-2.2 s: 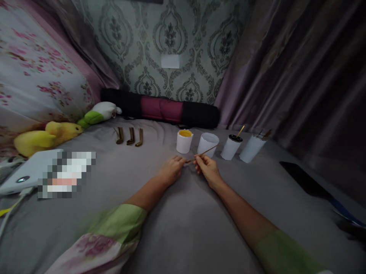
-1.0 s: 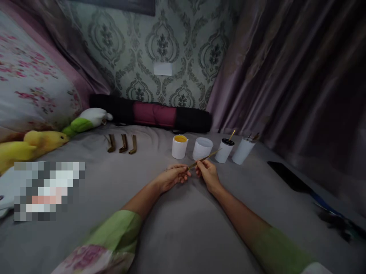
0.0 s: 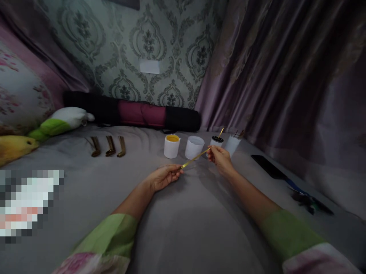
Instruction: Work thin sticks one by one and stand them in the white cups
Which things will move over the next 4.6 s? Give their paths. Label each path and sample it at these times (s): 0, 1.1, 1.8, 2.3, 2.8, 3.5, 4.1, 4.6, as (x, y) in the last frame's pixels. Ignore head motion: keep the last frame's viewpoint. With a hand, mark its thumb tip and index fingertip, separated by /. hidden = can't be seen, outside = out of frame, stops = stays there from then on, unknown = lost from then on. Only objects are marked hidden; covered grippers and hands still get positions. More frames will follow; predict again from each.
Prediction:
thin golden stick: (197, 158) (224, 141) (235, 129) (228, 133) (223, 133) stops
left hand: (180, 167)/(183, 167) (174, 164)/(176, 163) stops
right hand: (211, 145)/(209, 148) (244, 129)/(242, 130) (254, 115)/(248, 119) (237, 120)/(234, 124) (229, 124)/(226, 128) (224, 129)/(222, 132) (225, 128)/(223, 132) (233, 124)/(230, 126)

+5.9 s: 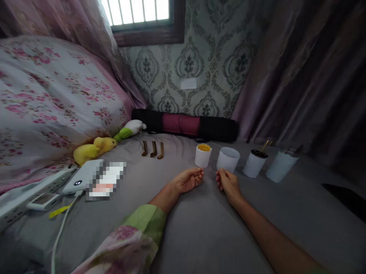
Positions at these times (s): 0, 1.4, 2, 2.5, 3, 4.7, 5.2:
left hand: (201, 170)/(203, 170) (168, 156)/(168, 156) (160, 156)/(161, 156) (163, 157)/(163, 155) stops

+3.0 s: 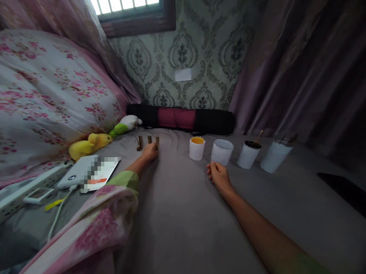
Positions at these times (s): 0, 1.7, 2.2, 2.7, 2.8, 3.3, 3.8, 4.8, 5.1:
thin golden stick: hidden hidden hidden (162, 144) (164, 145) (168, 146) (173, 150) (185, 143) (194, 142)
left hand: (157, 151)/(158, 149) (158, 150)/(159, 150) (158, 150)/(158, 149) (165, 145)/(166, 145) (167, 146)/(167, 145) (174, 152)/(173, 148) (181, 155)/(183, 152) (193, 164)/(196, 160) (193, 167)/(199, 163)

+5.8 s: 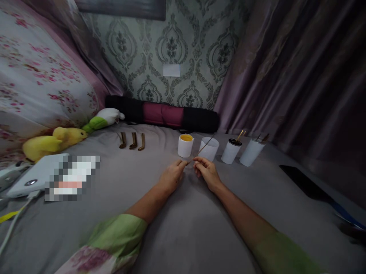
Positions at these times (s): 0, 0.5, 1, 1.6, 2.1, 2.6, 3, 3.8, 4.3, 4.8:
thin golden stick: (201, 150) (201, 156) (206, 157) (208, 156) (206, 158) (207, 158) (206, 159) (209, 158) (243, 140) (257, 129)
left hand: (182, 170)/(190, 164) (180, 172)/(187, 167) (185, 166)/(189, 166) (191, 167)/(193, 168) (191, 170)/(192, 169) (190, 169)/(192, 168) (190, 169)/(191, 168) (186, 166)/(189, 167) stops
right hand: (196, 162)/(193, 160) (195, 161)/(192, 160) (198, 159)/(196, 159) (200, 160)/(198, 161) (203, 157)/(201, 160) (218, 148)/(214, 151) (225, 144)/(221, 148) (231, 145)/(227, 148) (272, 123)/(266, 126) (286, 112)/(276, 116)

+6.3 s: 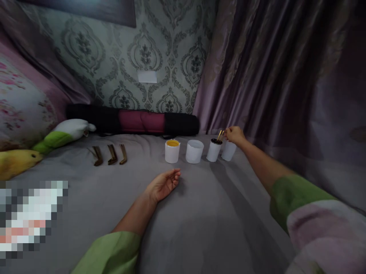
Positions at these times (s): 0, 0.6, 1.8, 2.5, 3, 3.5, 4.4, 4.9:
right hand: (225, 130)/(224, 133) (224, 132)/(222, 135) (220, 132)/(218, 136) (221, 133)/(220, 133) (221, 133)/(220, 132) (227, 131)/(226, 131) (186, 163)/(184, 169) (187, 164)/(184, 170)

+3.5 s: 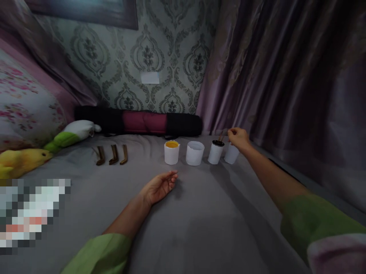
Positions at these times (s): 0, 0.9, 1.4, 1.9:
left hand: (174, 173)/(176, 172) (172, 171)/(175, 170) (169, 167)/(170, 167) (155, 161)/(157, 161)
right hand: (229, 132)/(228, 131) (183, 165)/(181, 171) stops

